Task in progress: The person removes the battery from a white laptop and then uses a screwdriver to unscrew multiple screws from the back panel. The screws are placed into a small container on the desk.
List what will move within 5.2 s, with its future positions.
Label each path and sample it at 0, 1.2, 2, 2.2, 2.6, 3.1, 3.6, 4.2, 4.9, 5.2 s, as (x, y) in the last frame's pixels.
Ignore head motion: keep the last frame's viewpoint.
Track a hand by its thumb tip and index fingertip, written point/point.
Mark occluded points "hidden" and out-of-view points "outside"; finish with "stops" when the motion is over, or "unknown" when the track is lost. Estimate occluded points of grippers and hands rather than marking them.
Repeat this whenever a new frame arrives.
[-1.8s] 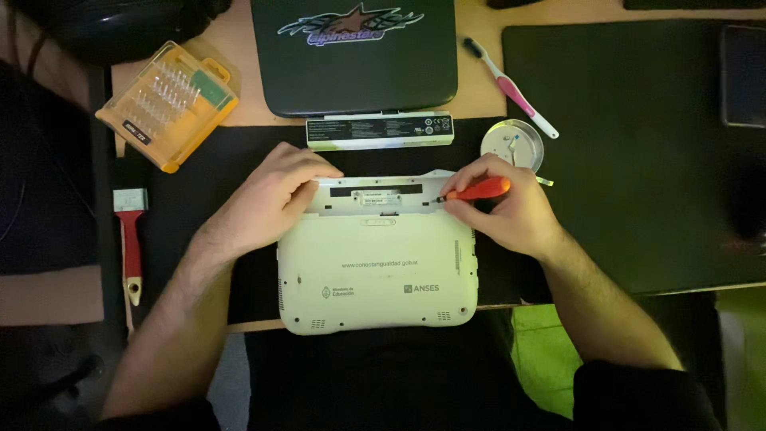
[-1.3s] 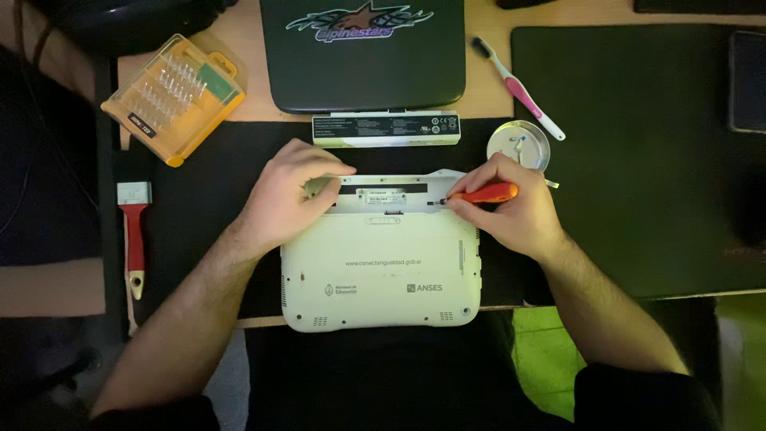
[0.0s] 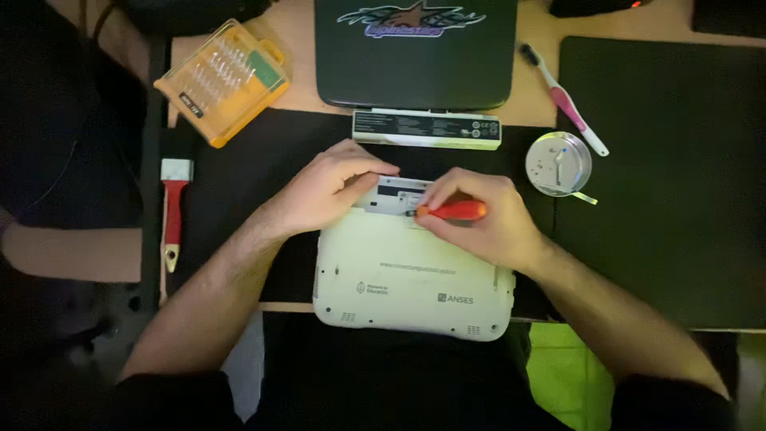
red-orange screwdriver: (455, 211) (424, 205) (549, 291) (532, 303) (531, 306) (516, 306) (514, 302) (530, 306) stops
white laptop: (415, 257) (416, 257) (411, 227) stops
left hand: (374, 176)/(393, 175) (382, 176)/(391, 178) (370, 150)/(368, 142) stops
right hand: (419, 222)/(431, 209) (397, 209)/(408, 205) (509, 294)/(579, 275) (499, 307)/(557, 295) (499, 306)/(548, 296) (496, 303)/(514, 297) (534, 322)/(519, 307) (546, 310)/(509, 305) (557, 303)/(505, 290) (553, 302)/(503, 295)

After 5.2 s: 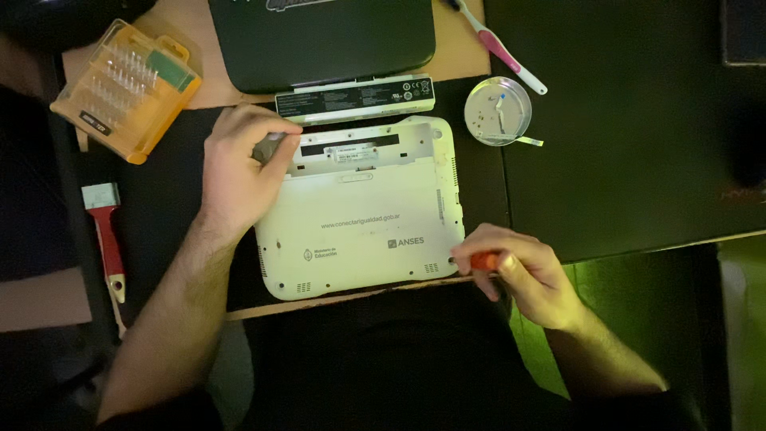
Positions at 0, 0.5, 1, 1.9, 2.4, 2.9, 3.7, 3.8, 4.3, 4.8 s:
right hand: (502, 257)/(457, 258) (490, 263)/(468, 257) (502, 262)/(459, 241) (529, 259)/(471, 248) (514, 261)/(458, 254) (514, 261)/(463, 257) (512, 254)/(468, 263) (512, 268)/(470, 252) (458, 274)/(463, 250) (474, 273)/(465, 245)

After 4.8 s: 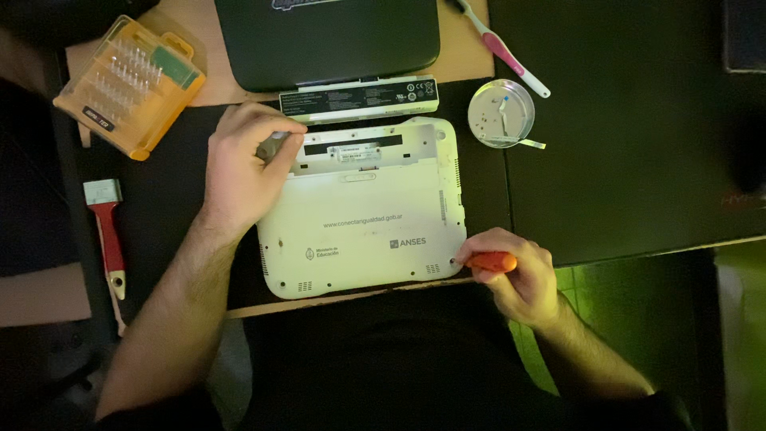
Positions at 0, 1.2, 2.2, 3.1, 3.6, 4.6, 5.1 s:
red-orange screwdriver: (490, 261) (551, 174) (421, 277) (427, 278) (424, 289) (435, 294) (430, 288)
right hand: (477, 274)/(467, 246) (492, 167)/(509, 161) (416, 287)/(425, 285) (431, 286)/(421, 280) (427, 300)/(420, 293) (424, 314)/(416, 293) (435, 291)/(412, 290)

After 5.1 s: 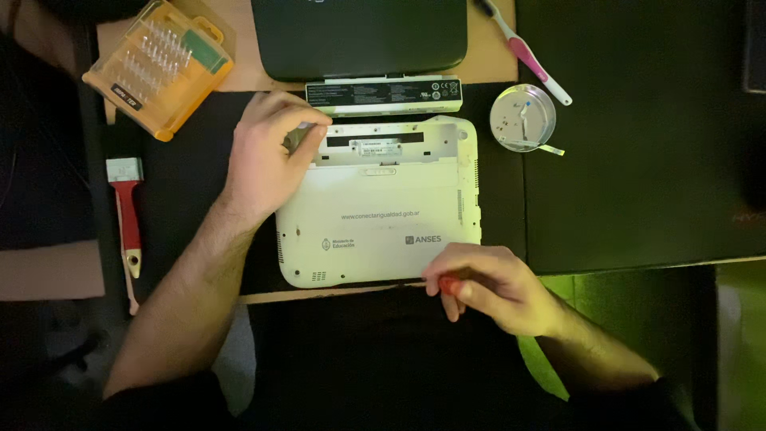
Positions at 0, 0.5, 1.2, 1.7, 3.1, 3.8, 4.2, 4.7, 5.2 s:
red-orange screwdriver: (449, 284) (452, 283) (447, 288) (454, 282) (601, 126) (372, 257) (350, 271) (335, 281) (336, 286)
right hand: (454, 287)/(429, 285) (446, 298)/(432, 281) (452, 292)/(424, 292) (448, 308)/(442, 278) (551, 130)/(557, 123) (359, 283)/(351, 251) (343, 286)/(339, 273) (346, 295)/(323, 283) (341, 305)/(299, 308)

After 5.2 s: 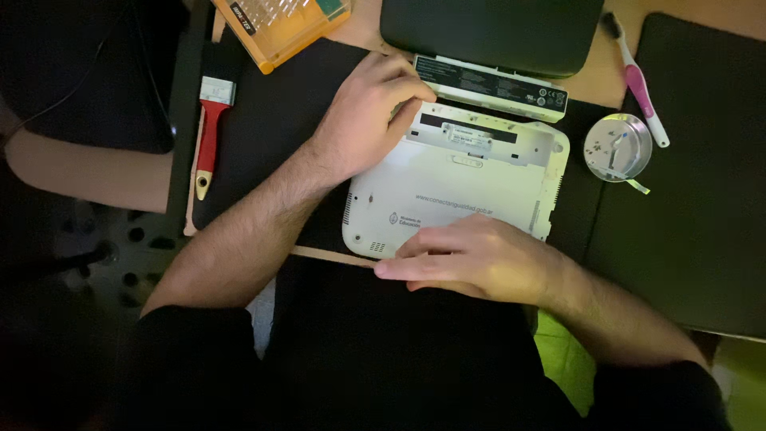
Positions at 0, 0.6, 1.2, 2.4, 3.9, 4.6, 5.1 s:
red-orange screwdriver: (406, 260) (415, 267) (414, 269) (419, 265) (406, 268) (463, 228) (699, 157)
right hand: (407, 279)/(377, 270) (407, 274)/(391, 279) (403, 282)/(404, 268) (414, 280)/(408, 263) (397, 292)/(387, 272) (471, 234)/(450, 223) (656, 155)/(669, 152)

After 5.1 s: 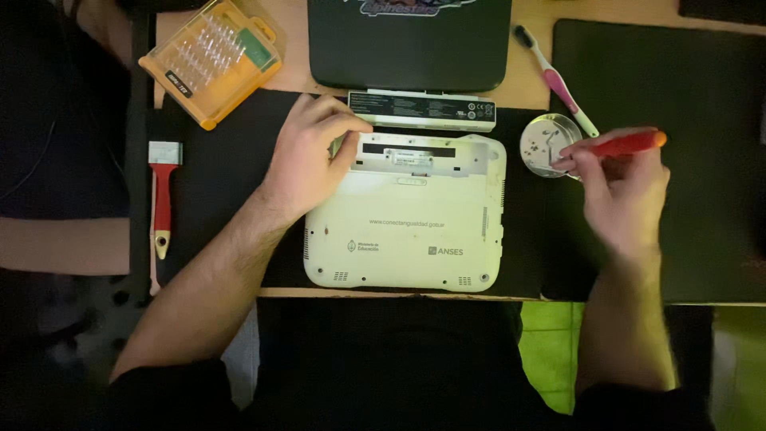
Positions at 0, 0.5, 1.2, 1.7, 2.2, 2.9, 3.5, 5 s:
red-orange screwdriver: (619, 145) (504, 193) (312, 278) (315, 276) (312, 293) (306, 286) (304, 285) (293, 286)
right hand: (583, 149)/(592, 144) (465, 213)/(476, 192) (308, 281)/(304, 274) (311, 283)/(317, 277) (304, 314)/(312, 289) (302, 304)/(286, 297) (302, 299)/(290, 293) (294, 290)/(274, 296)

